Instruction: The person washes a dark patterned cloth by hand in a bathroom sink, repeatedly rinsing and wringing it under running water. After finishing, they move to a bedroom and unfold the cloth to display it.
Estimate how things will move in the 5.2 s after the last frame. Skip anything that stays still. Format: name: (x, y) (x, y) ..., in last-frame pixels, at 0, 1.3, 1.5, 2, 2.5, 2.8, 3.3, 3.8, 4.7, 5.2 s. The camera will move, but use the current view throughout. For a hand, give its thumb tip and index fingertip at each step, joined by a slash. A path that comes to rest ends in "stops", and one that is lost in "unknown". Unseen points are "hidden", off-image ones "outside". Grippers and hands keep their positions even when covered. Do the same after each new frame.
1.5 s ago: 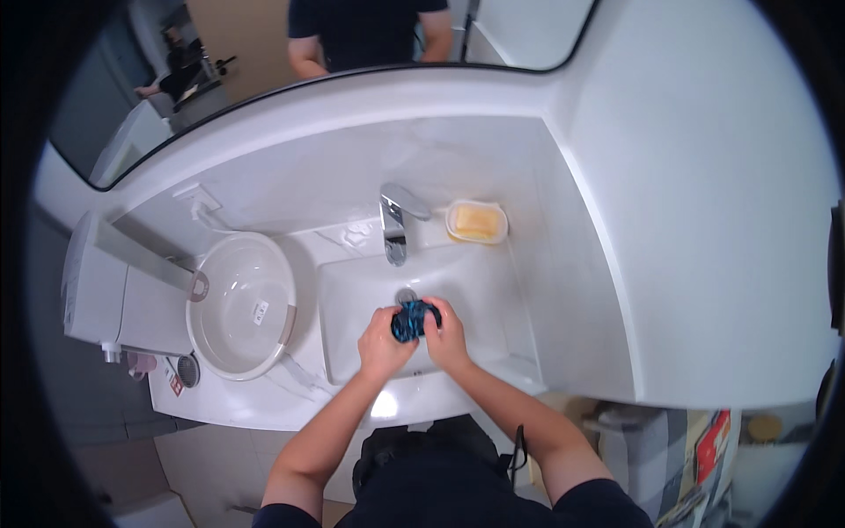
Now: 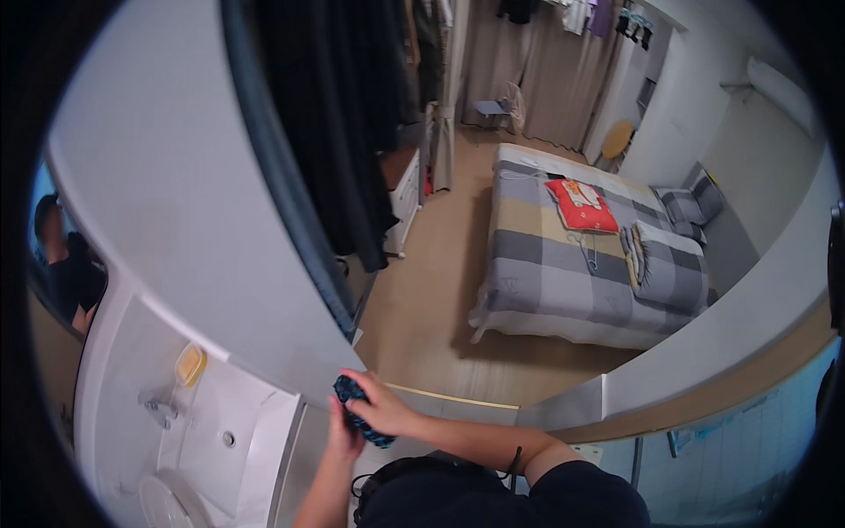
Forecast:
blue and black plaid underwear: (360, 409) (465, 233) (468, 211) (476, 157) (473, 126) (468, 113) (474, 107) (465, 112) (462, 124) (461, 132)
left hand: (327, 395)/(352, 385) (459, 234)/(456, 229) (460, 205)/(457, 204) (480, 154)/(483, 149) (465, 124)/(466, 129) (463, 109)/(462, 109) (476, 108)/(472, 105) (487, 104)/(483, 103) (438, 121)/(440, 125) (460, 116)/(462, 119)
right hand: (350, 403)/(344, 372) (474, 228)/(473, 230) (483, 208)/(484, 211) (484, 168)/(478, 165) (481, 127)/(482, 123) (480, 110)/(482, 111) (480, 108)/(482, 105) (474, 117)/(469, 119) (477, 116)/(481, 118) (467, 133)/(462, 133)

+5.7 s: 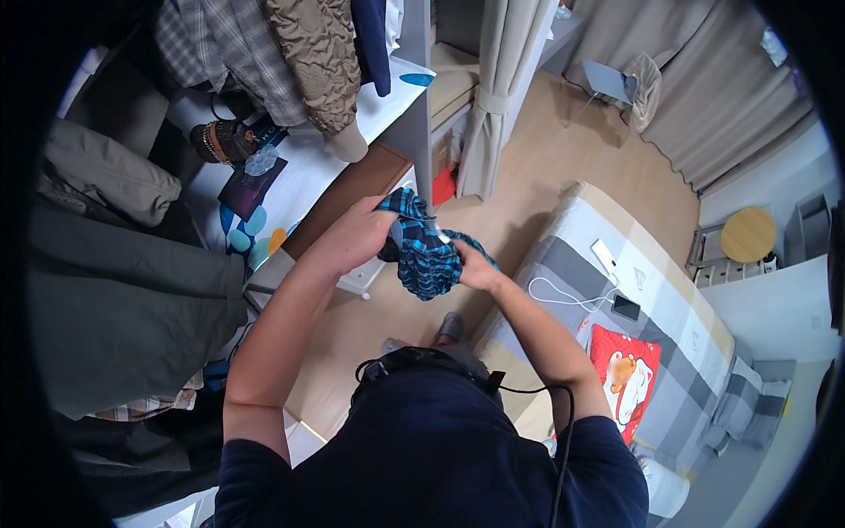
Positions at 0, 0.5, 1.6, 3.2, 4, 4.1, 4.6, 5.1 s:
blue and black plaid underwear: (426, 251) (417, 254) (447, 277) (485, 201) (536, 243) (544, 240) (545, 261) (531, 267)
left hand: (401, 214)/(413, 222) (405, 222)/(415, 209) (369, 257)/(373, 263) (440, 197)/(437, 191) (469, 267)/(468, 288) (467, 256)/(467, 268) (459, 265)/(483, 266) (432, 262)/(439, 260)
right hand: (437, 268)/(437, 246) (416, 258)/(407, 247) (511, 256)/(511, 254) (551, 191)/(548, 211) (527, 236)/(536, 211) (530, 240)/(538, 217) (557, 247)/(552, 226) (547, 245)/(537, 226)

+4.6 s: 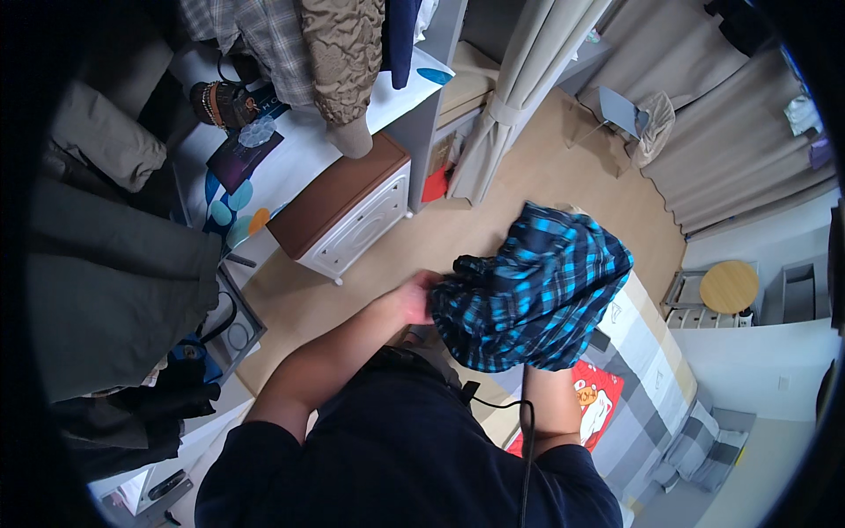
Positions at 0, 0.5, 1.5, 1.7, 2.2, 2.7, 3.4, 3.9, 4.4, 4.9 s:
blue and black plaid underwear: (531, 289) (515, 291) (463, 334) (455, 288) (457, 242) (447, 253) (431, 226) (437, 233) (403, 248) (418, 236)
left hand: (443, 276)/(467, 281) (415, 267)/(422, 265) (387, 326)/(373, 321) (383, 313)/(372, 298) (384, 274)/(371, 263) (357, 252)/(348, 252) (333, 217)/(331, 208) (317, 221)/(325, 214) (325, 231)/(317, 241) (323, 246)/(329, 238)
right hand: (547, 278)/(545, 255) (537, 274)/(529, 253) (506, 333)/(492, 326) (519, 304)/(511, 290) (529, 246)/(533, 240) (554, 209)/(557, 219) (559, 211)/(553, 184) (532, 222)/(529, 217) (517, 222)/(519, 204) (509, 226)/(509, 221)

